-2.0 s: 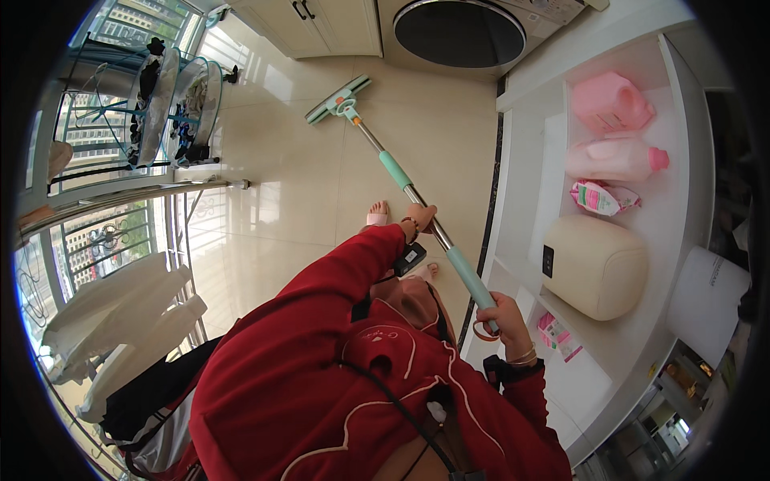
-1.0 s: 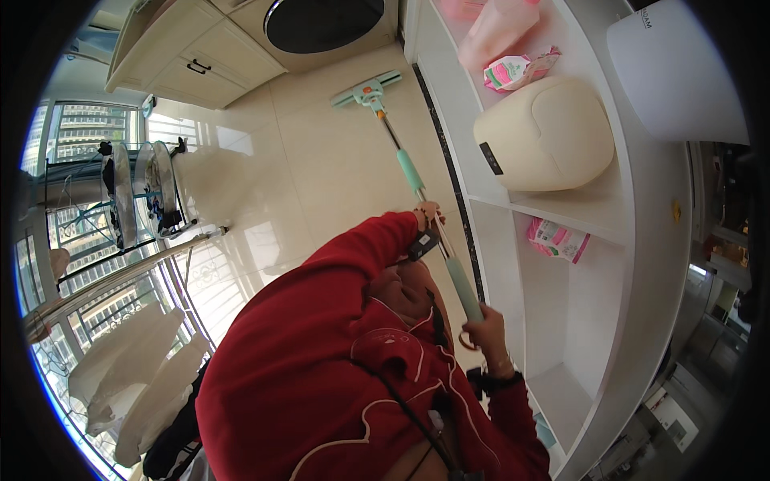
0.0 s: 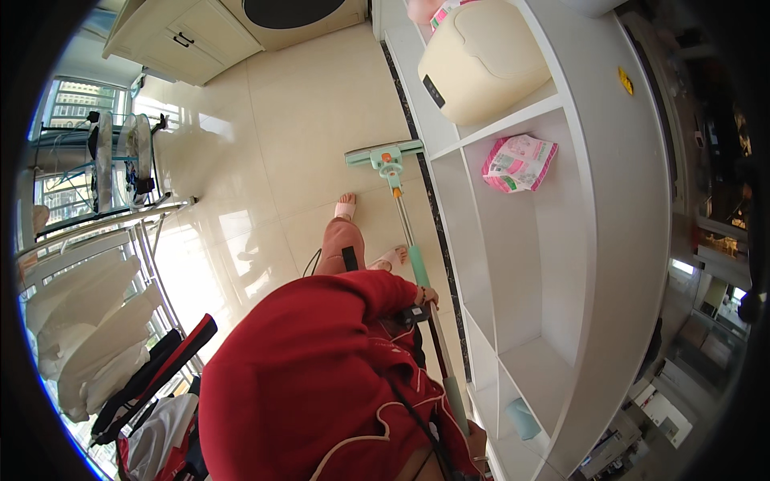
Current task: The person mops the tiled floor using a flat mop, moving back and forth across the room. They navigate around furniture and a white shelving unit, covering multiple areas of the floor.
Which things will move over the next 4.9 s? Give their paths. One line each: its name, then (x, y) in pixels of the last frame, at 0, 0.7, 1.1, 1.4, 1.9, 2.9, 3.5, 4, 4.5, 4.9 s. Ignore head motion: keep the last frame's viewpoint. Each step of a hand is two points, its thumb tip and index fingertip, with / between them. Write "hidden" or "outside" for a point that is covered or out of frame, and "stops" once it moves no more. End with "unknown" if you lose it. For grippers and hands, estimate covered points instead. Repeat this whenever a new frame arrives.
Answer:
mint green flat mop: (419, 267) (349, 103) (367, 139) (418, 263) (419, 263) (395, 264) (368, 255) (235, 154) (365, 297) (347, 285)
left hand: (436, 302)/(434, 306) (384, 152)/(384, 157) (399, 181)/(395, 194) (435, 286)/(430, 294) (435, 287)/(433, 291) (441, 306)/(442, 310) (402, 276)/(404, 279) (285, 200)/(286, 202) (410, 310)/(409, 314) (385, 291)/(387, 295)
right hand: (453, 434)/(457, 422) (393, 227)/(394, 225) (411, 271)/(418, 265) (455, 419)/(460, 404) (458, 414)/(462, 403) (468, 407)/(469, 386) (435, 393)/(442, 387) (283, 243)/(291, 241) (453, 428)/(460, 419) (417, 413)/(423, 411)

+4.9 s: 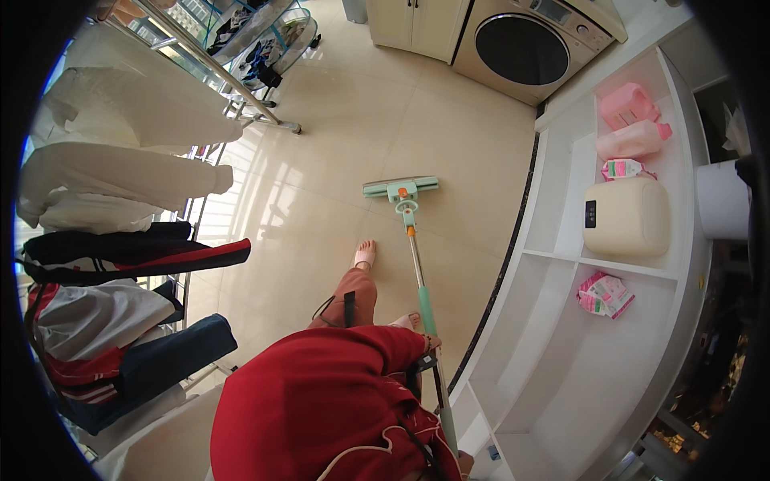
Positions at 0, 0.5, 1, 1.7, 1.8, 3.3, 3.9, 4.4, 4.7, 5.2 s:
mint green flat mop: (427, 311) (351, 104) (386, 219) (402, 283) (369, 260) (432, 381) (406, 320) (404, 452) (401, 440) (458, 334)
left hand: (440, 334)/(439, 339) (377, 163)/(375, 167) (421, 277)/(415, 280) (430, 291)/(428, 297) (401, 268)/(400, 273) (443, 384)/(446, 390) (408, 347)/(403, 351) (398, 477)/(399, 473) (403, 455)/(398, 456) (441, 363)/(436, 364)
right hand: (446, 453)/(448, 453) (370, 197)/(372, 201) (435, 366)/(445, 354) (511, 408)/(512, 397) (489, 373)/(488, 362) outside (399, 433)/(408, 426) outside outside (420, 433)/(427, 429)

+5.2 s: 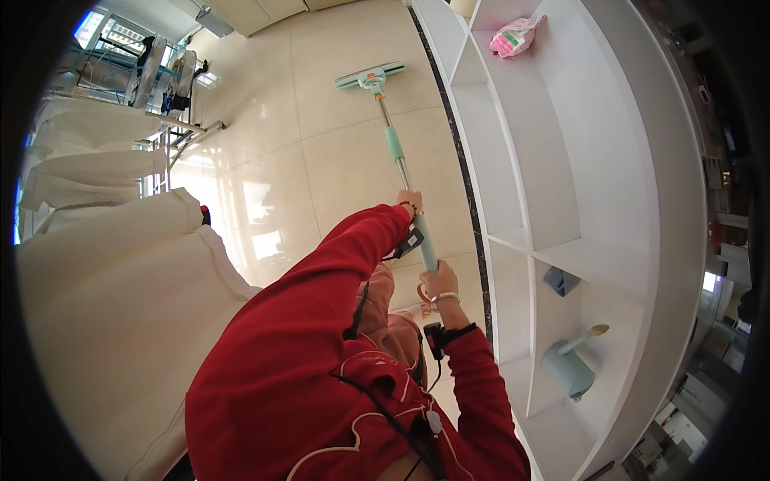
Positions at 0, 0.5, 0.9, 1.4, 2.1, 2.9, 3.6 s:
mint green flat mop: (395, 144) (444, 303) (448, 330) (425, 165) (451, 340) (441, 291) (460, 410)
left hand: (418, 202)/(416, 208) (461, 330)/(454, 335) (459, 359)/(455, 363) (437, 214)/(437, 221) (450, 370)/(446, 372) (451, 331)/(446, 339) (461, 411)/(453, 412)
right hand: (425, 277)/(433, 271) (464, 455)/(474, 441) (463, 472)/(467, 464) (441, 310)/(448, 300) (446, 473)/(453, 461) (443, 408)/(450, 399) outside

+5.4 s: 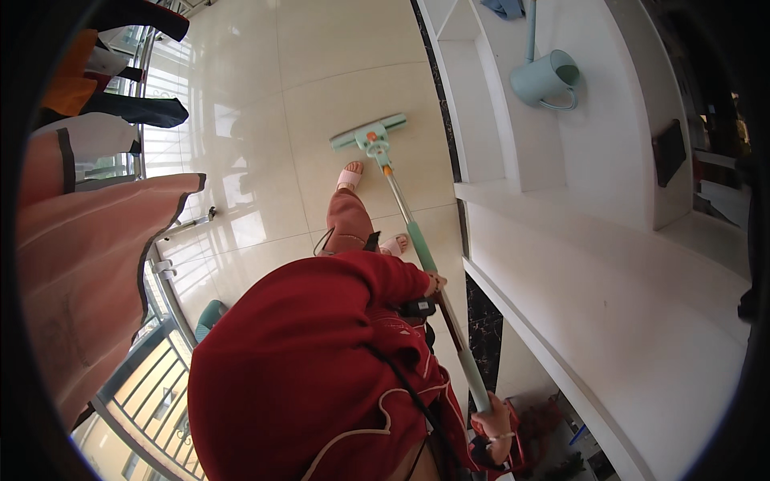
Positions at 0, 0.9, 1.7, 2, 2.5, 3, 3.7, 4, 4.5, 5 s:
mint green flat mop: (422, 248) (290, 88) (400, 255) (350, 231) (240, 214) (396, 320) (304, 321) (239, 332) (327, 354) (413, 359)
left hand: (435, 290)/(431, 285) (332, 125)/(335, 130) (464, 291)/(464, 292) (410, 262)/(415, 267) (282, 232)/(283, 240) (428, 318)/(426, 322) (337, 301)/(341, 305) (275, 320)/(280, 321) (358, 335)/(360, 339) (449, 347)/(449, 351)
right hand: (474, 411)/(480, 396) (350, 178)/(355, 176) (506, 369)/(512, 356) (459, 341)/(463, 331) (303, 306)/(307, 292) (492, 428)/(493, 412) (422, 377)/(422, 371) (312, 374)/(314, 364) (430, 414)/(428, 402) (528, 422)/(527, 410)

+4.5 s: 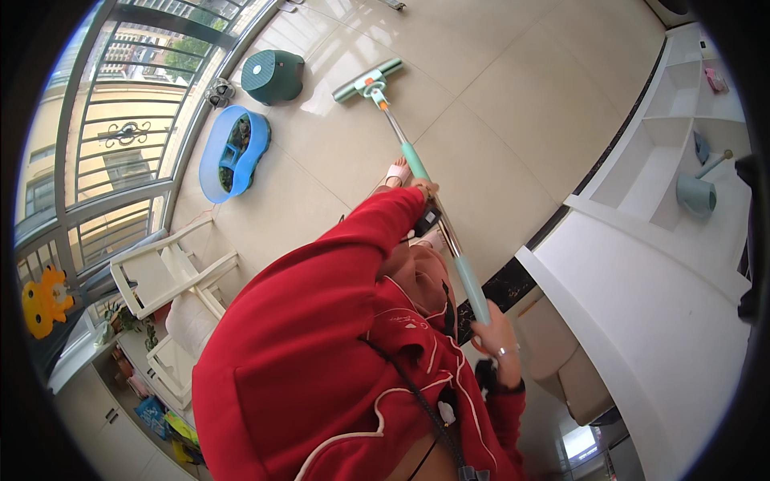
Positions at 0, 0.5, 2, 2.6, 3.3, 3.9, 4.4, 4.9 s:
mint green flat mop: (415, 164) (474, 260) (443, 274) (315, 207) (491, 328) (597, 230) (583, 175) (460, 284)
left hand: (435, 192)/(430, 197) (501, 285)/(495, 290) (502, 320)/(501, 323) (353, 222)/(352, 225) (491, 330)/(493, 334) (567, 241)/(561, 248) (537, 202)/(534, 184) (418, 324)/(415, 313)
right hand: (476, 323)/(482, 308) (541, 416)/(549, 401) (541, 414)/(546, 388) (395, 309)/(391, 290) (491, 466)/(505, 451) (533, 353)/(547, 345) (504, 260)/(523, 251) (366, 419)/(392, 405)

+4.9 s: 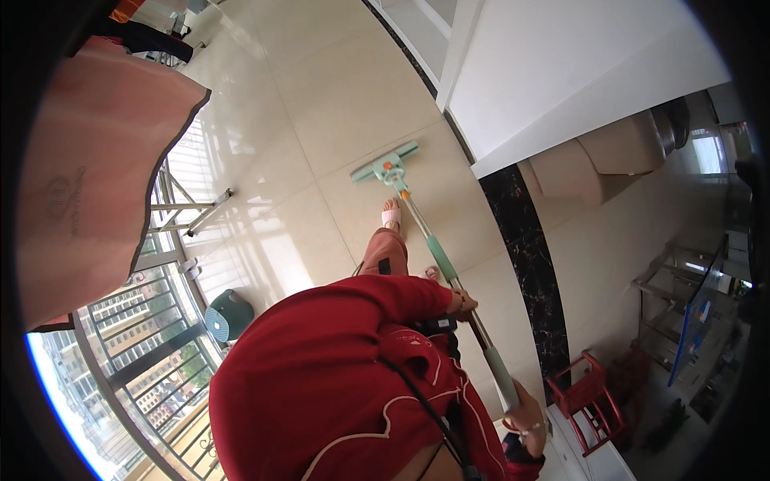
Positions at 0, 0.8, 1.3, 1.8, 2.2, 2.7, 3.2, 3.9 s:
mint green flat mop: (442, 259) (370, 162) (398, 211) (491, 359) (451, 292) (411, 157) (452, 282) (461, 358)
left hand: (472, 310)/(462, 306) (386, 194)/(385, 202) (421, 249)/(407, 243) (500, 382)/(498, 386) (460, 314)/(459, 319) (434, 206)/(430, 213) (456, 300)/(451, 302) (461, 365)/(459, 368)
right hand: (507, 411)/(513, 379) (418, 282)/(422, 266) (463, 347)/(467, 322) outside/(542, 480) (483, 435)/(487, 429) (437, 276)/(446, 270) (452, 421)/(461, 412) (461, 479)/(469, 475)

